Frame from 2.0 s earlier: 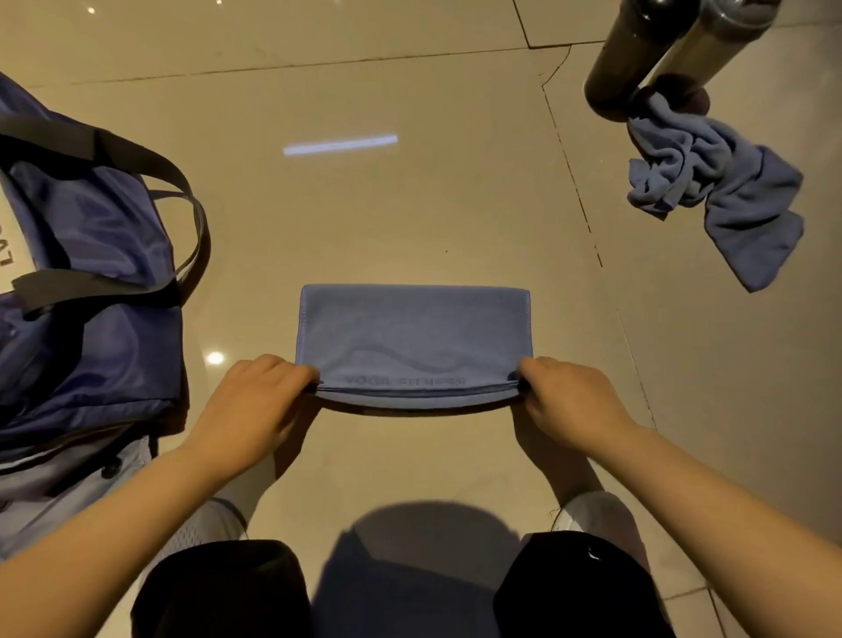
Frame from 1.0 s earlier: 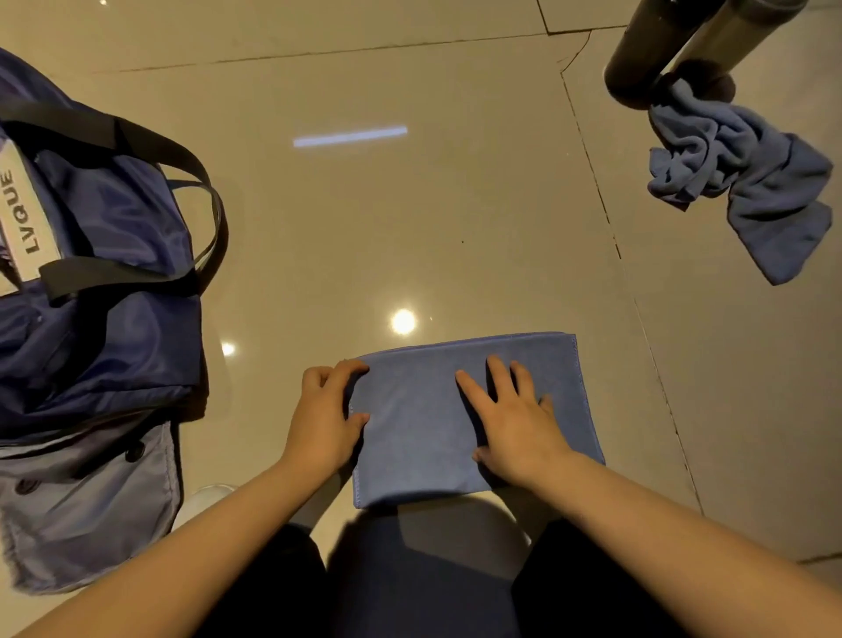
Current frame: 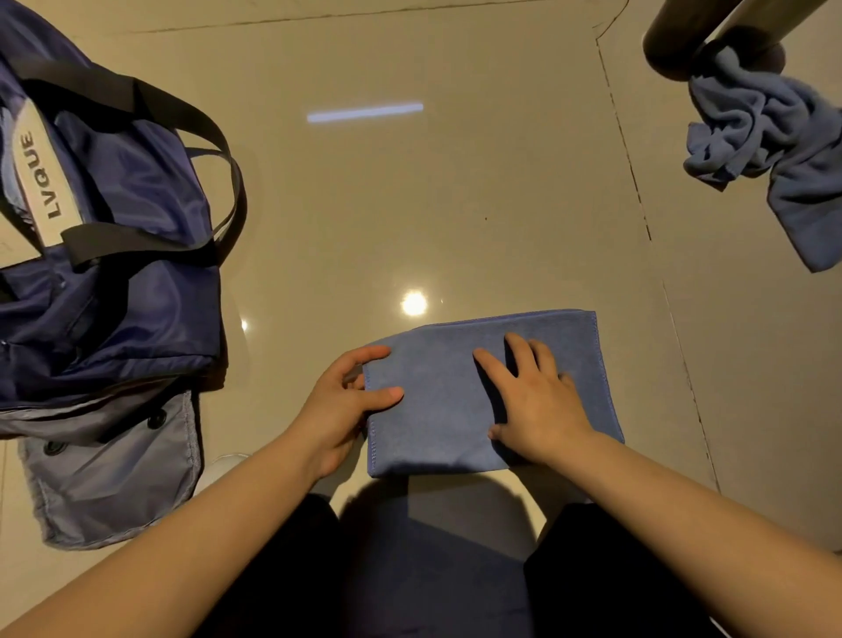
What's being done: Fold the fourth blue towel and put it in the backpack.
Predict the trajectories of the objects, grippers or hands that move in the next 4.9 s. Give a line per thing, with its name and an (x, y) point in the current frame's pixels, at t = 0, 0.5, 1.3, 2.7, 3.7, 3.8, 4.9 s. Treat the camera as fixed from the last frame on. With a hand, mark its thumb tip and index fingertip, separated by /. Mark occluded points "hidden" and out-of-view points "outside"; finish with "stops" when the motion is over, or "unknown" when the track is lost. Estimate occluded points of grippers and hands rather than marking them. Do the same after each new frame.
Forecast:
blue yoga towel: (487, 392) (451, 375) (479, 364) (512, 385) (570, 361) stops
navy LVQUE backpack: (92, 237) (92, 237) (92, 237) (92, 237) (92, 237) (92, 237) (204, 291)
left hand: (408, 400)/(392, 354) (376, 386)/(352, 314) (442, 399)/(446, 361) (456, 424)/(460, 379) (70, 376)/(38, 336) (6, 385)/outside (295, 443)/(265, 364)
right hand: (488, 427)/(478, 343) (460, 414)/(456, 333) (521, 356)/(525, 357) (524, 369)/(527, 356) (275, 382)/(265, 327) (216, 368)/(214, 308) (422, 367)/(436, 291)

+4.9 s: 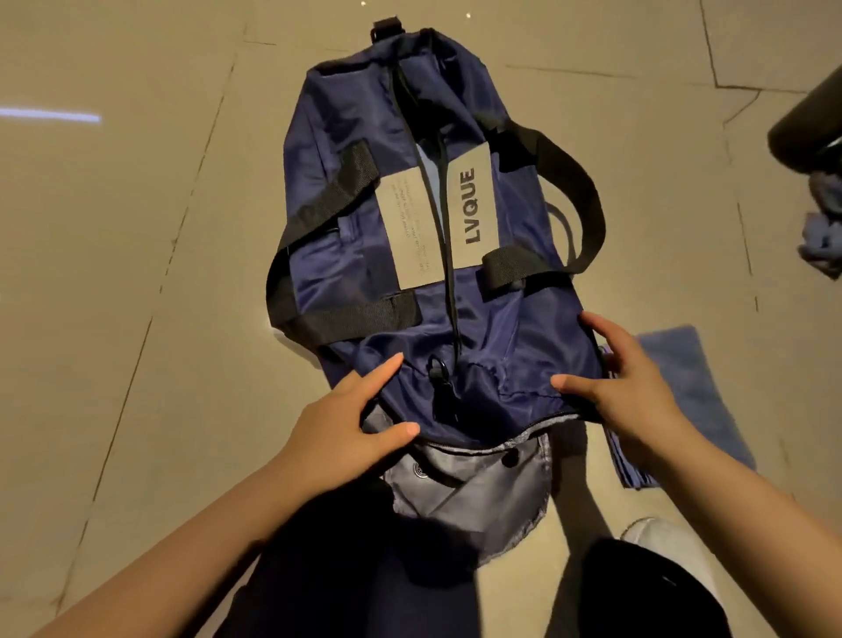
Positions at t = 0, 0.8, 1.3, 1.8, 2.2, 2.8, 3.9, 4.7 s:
blue yoga towel: (678, 395) (678, 395) (678, 395) (678, 395) (678, 395) (807, 415) (543, 255) (540, 251)
navy LVQUE backpack: (437, 257) (502, 358) (515, 325) (524, 327) (534, 324) (518, 326) (493, 330) (501, 307)
left hand: (419, 420)/(405, 341) (498, 306)/(491, 250) (507, 269)/(493, 192) (503, 256)/(475, 182) (577, 278)/(551, 229) (663, 370)/(653, 330) (479, 243)/(466, 205) (434, 205)/(451, 154)
right hand: (546, 377)/(571, 311) (598, 366)/(616, 311) (625, 255)/(637, 185) (625, 262)/(625, 197) (718, 363)/(746, 334) (797, 410)/(816, 388) (498, 255)/(512, 209) (495, 268)/(510, 221)

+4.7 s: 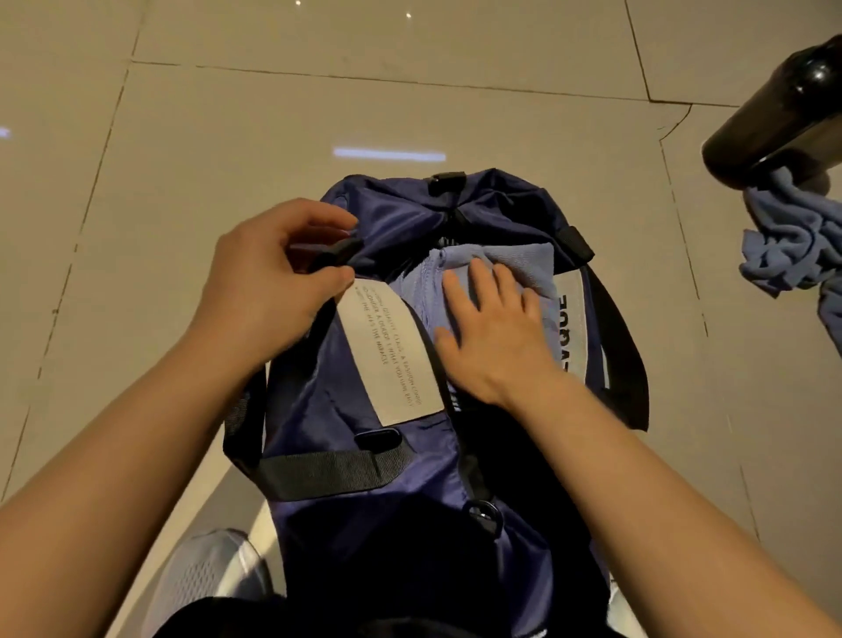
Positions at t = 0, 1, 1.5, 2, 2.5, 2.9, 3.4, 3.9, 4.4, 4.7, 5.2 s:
blue yoga towel: (480, 309) (499, 328) (515, 328) (529, 309) (515, 310) (481, 324) stops
navy LVQUE backpack: (434, 401) (434, 385) (421, 384) (420, 386) (428, 375) (427, 377) (435, 393) (428, 386) (299, 258) (233, 257) (212, 223)
left hand: (351, 274)/(362, 219) (521, 382)/(554, 269) (500, 423)/(506, 325) (576, 373)/(549, 285) (564, 348)/(546, 262) (505, 387)/(496, 358) (440, 361)/(440, 304) (440, 422)/(427, 341) (264, 243)/(243, 162) (171, 247)/(159, 194) (506, 330)/(513, 302)
right hand: (435, 325)/(448, 267) (584, 272)/(553, 229) (546, 293)/(515, 281) (563, 263)/(545, 234) (558, 264)/(538, 226) (602, 374)/(627, 262) (527, 416)/(564, 314) (484, 390)/(500, 310) (310, 234)/(325, 165) (227, 235)/(239, 158) (539, 304)/(548, 267)

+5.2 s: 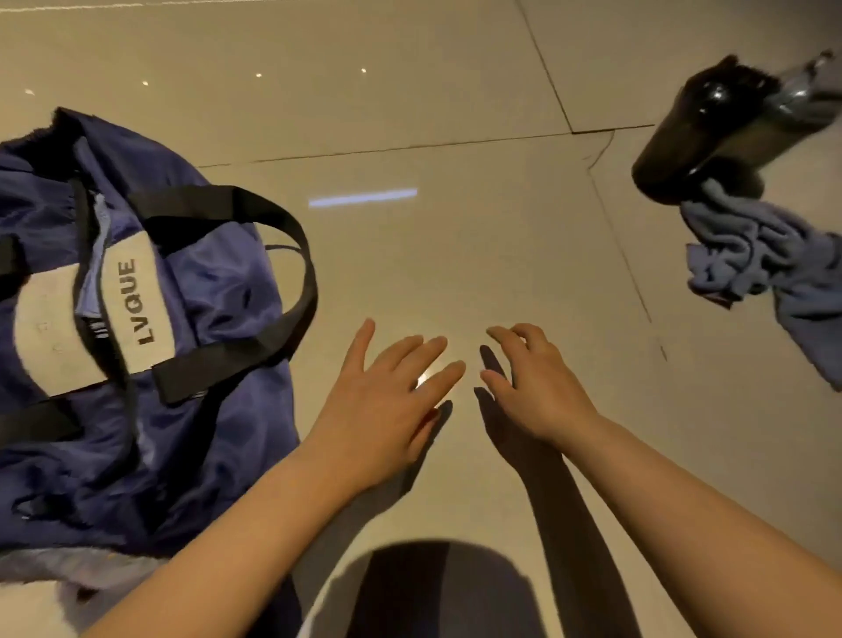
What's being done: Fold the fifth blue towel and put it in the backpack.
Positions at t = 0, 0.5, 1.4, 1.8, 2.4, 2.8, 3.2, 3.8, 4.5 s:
blue yoga towel: (770, 263) (770, 263) (820, 455) outside hidden hidden hidden hidden hidden
left hand: (437, 411)/(448, 372) (640, 480)/(611, 370) outside/(792, 533) unknown
right hand: (483, 364)/(488, 322) (792, 401)/(827, 367) (781, 571)/(746, 549) unknown

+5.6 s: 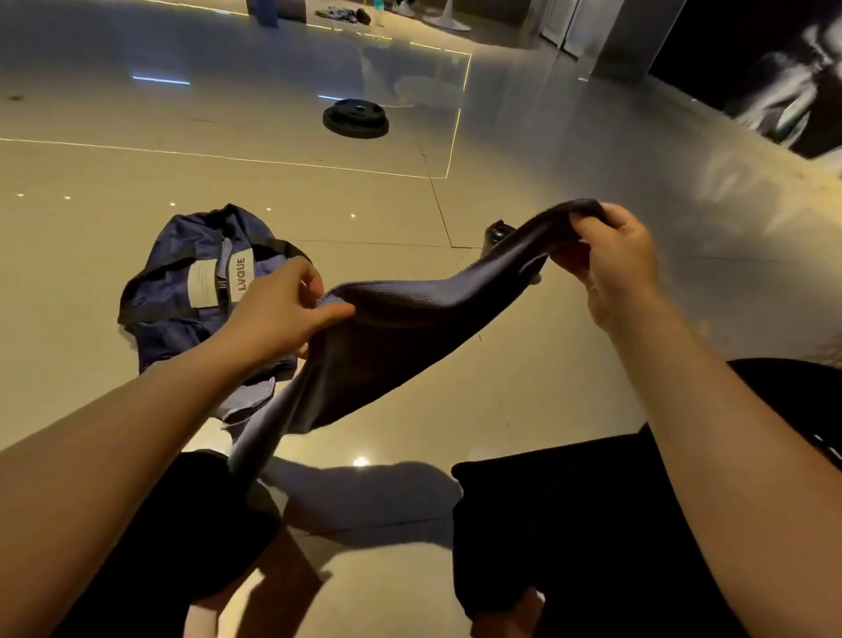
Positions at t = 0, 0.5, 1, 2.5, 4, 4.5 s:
blue yoga towel: (395, 335) (396, 442) (384, 445) (381, 368) (463, 132) (435, 258)
left hand: (351, 301)/(322, 296) (420, 327)/(409, 315) (398, 333)/(395, 337) (226, 271)/(253, 272) outside (389, 188)/(385, 153)
right hand: (573, 216)/(569, 210) (416, 319)/(420, 324) (425, 338)/(419, 327) (567, 259)/(568, 254) outside (523, 195)/(522, 178)

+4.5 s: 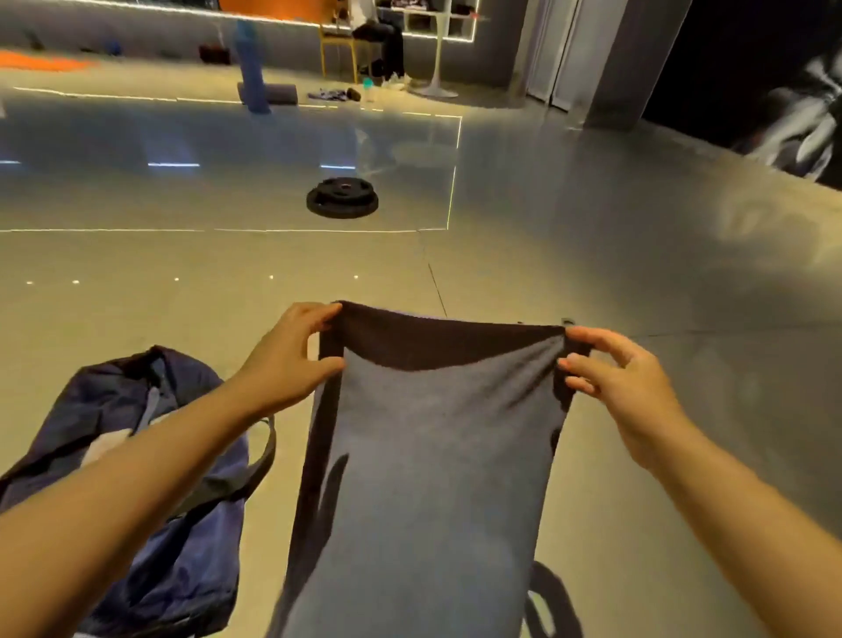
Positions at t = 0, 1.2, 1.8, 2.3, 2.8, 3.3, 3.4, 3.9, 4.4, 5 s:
blue yoga towel: (428, 480) (412, 547) (415, 549) (414, 550) (417, 553) (416, 553) (414, 554) (412, 560) (414, 551) (415, 546)
left hand: (346, 358)/(339, 300) outside (295, 607)/(324, 590) (309, 553)/(324, 556) outside outside outside outside outside outside
right hand: (566, 357)/(560, 329) outside outside/(469, 595) (514, 569)/(497, 572) outside (504, 636)/(488, 610) (504, 599)/(495, 588) outside outside (495, 632)/(498, 633)

